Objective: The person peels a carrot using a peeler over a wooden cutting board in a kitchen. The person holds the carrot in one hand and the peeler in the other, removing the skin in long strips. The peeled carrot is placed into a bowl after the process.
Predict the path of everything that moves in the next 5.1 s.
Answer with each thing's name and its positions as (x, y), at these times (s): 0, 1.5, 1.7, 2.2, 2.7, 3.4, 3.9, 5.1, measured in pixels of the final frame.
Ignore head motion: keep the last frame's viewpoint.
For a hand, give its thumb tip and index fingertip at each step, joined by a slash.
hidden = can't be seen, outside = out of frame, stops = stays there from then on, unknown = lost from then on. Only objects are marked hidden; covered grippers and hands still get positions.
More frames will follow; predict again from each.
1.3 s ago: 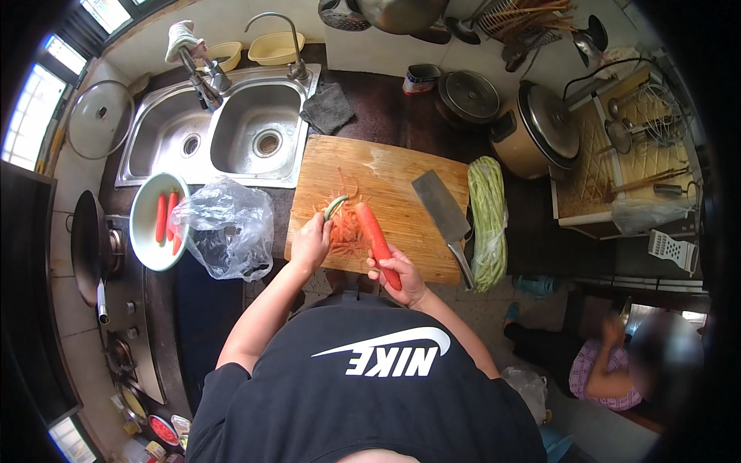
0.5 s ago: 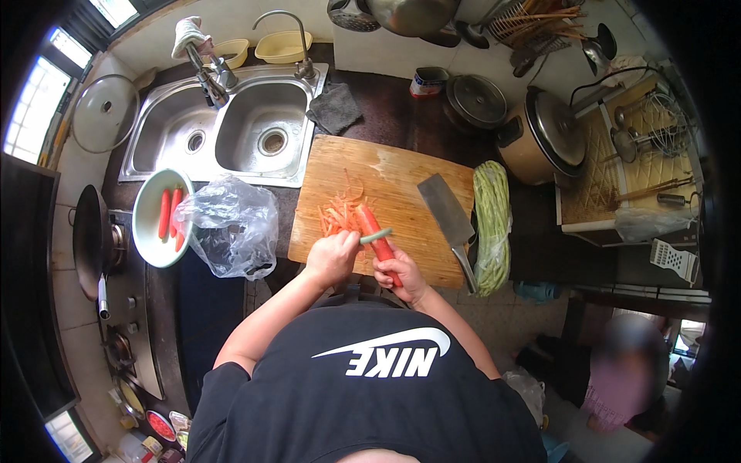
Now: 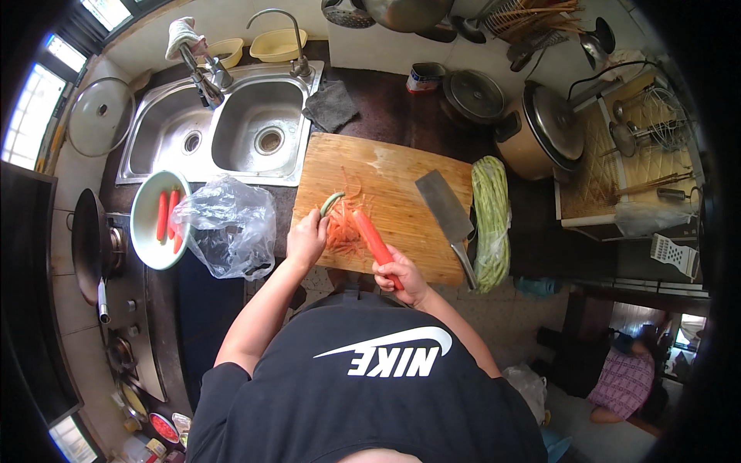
green vegetable peeler: (325, 210) (334, 219) (371, 253) (326, 207) (326, 209) (354, 233) (342, 221) (322, 206)
left hand: (331, 221)/(323, 220) (336, 233)/(332, 232) (364, 259)/(359, 254) (327, 217)/(317, 218) (344, 214)/(338, 212) (349, 240)/(344, 238) (361, 227)/(353, 224) (325, 215)/(317, 219)

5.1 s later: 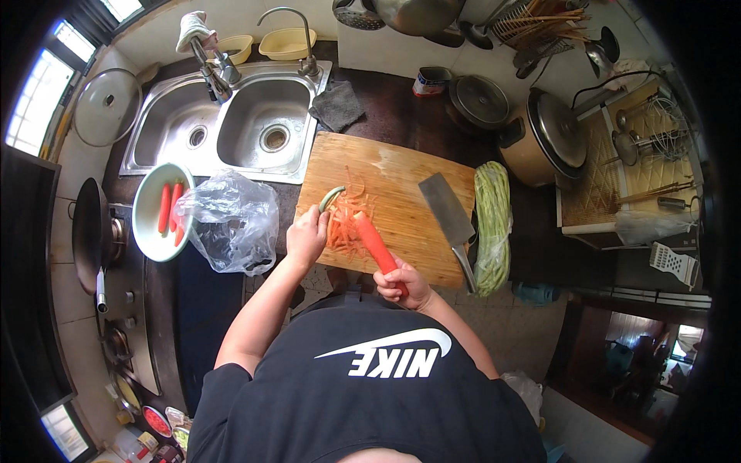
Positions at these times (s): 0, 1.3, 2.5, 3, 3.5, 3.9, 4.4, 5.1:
green vegetable peeler: (325, 204) (329, 214) (340, 212) (337, 223) (376, 243) (328, 211) (365, 231) (369, 236)
left hand: (328, 213)/(320, 217) (330, 222)/(323, 225) (354, 215)/(350, 214) (350, 228)/(347, 216) (374, 250)/(364, 245) (332, 218)/(320, 221) (382, 242)/(378, 231) (370, 247)/(362, 243)
right hand: (389, 277)/(371, 249) (396, 250)/(366, 248) (396, 251)/(378, 267) (402, 247)/(379, 252) (402, 241)/(380, 248) (407, 250)/(385, 258) (377, 259)/(370, 246) (381, 255)/(386, 240)

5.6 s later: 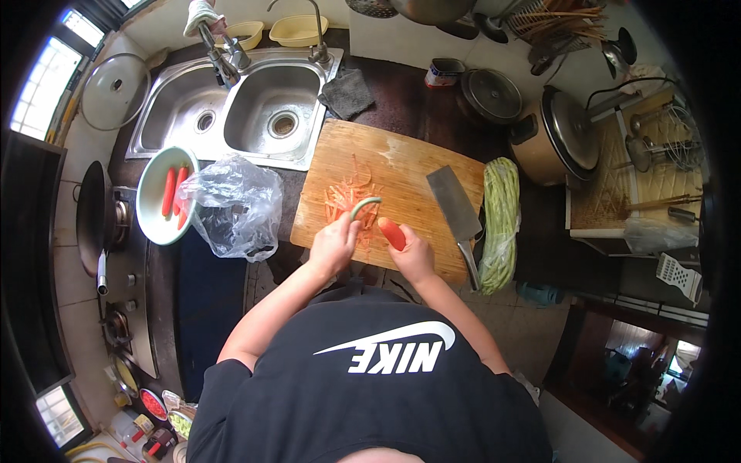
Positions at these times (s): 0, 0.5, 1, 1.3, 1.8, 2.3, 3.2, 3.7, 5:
large orange carrot: (397, 241) (405, 232) (407, 229) (408, 229) (408, 235) (405, 255) (399, 243) (397, 250) (399, 261)
green vegetable peeler: (355, 211) (345, 207) (346, 220) (380, 211) (359, 213) (353, 212) (366, 209) (376, 216) (375, 230)
left hand: (358, 224)/(351, 225) (348, 219)/(338, 220) (348, 227)/(336, 229) (378, 223)/(369, 222) (363, 225)/(352, 227) (355, 227)/(346, 228) (384, 218)/(382, 202) (375, 226)/(368, 222) (370, 237)/(361, 234)
right hand: (390, 244)/(397, 236) (405, 233)/(410, 226) (411, 230)/(414, 229) (401, 236)/(405, 227) (396, 243)/(399, 237) (396, 268)/(400, 260) (403, 221)/(380, 230) (396, 225)/(382, 239) (396, 234)/(385, 254)

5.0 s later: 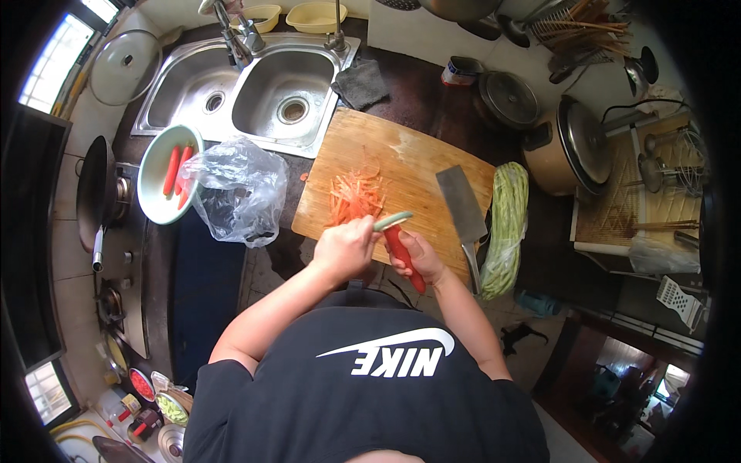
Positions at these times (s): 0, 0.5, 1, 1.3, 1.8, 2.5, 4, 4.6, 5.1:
large orange carrot: (404, 258) (429, 242) (444, 234) (437, 232) stops
green vegetable peeler: (381, 225) (334, 197) (340, 223) (330, 211) (296, 236) (289, 235) (288, 232) (339, 155) (351, 125)
left hand: (375, 231)/(366, 227) (339, 208)/(327, 211) (343, 210)/(345, 208) (337, 203)/(335, 200) (304, 245)/(304, 238) (293, 244)/(294, 236) (292, 241)/(293, 232) (347, 155)/(338, 143) (353, 135)/(346, 123)
right hand: (402, 230)/(389, 249) (418, 227)/(418, 232) (435, 234)/(450, 224) (432, 235)/(450, 219) (311, 178)/(315, 173) (317, 179)/(320, 176) (341, 164)/(347, 162) (380, 214)/(384, 217) (362, 178)/(360, 168)

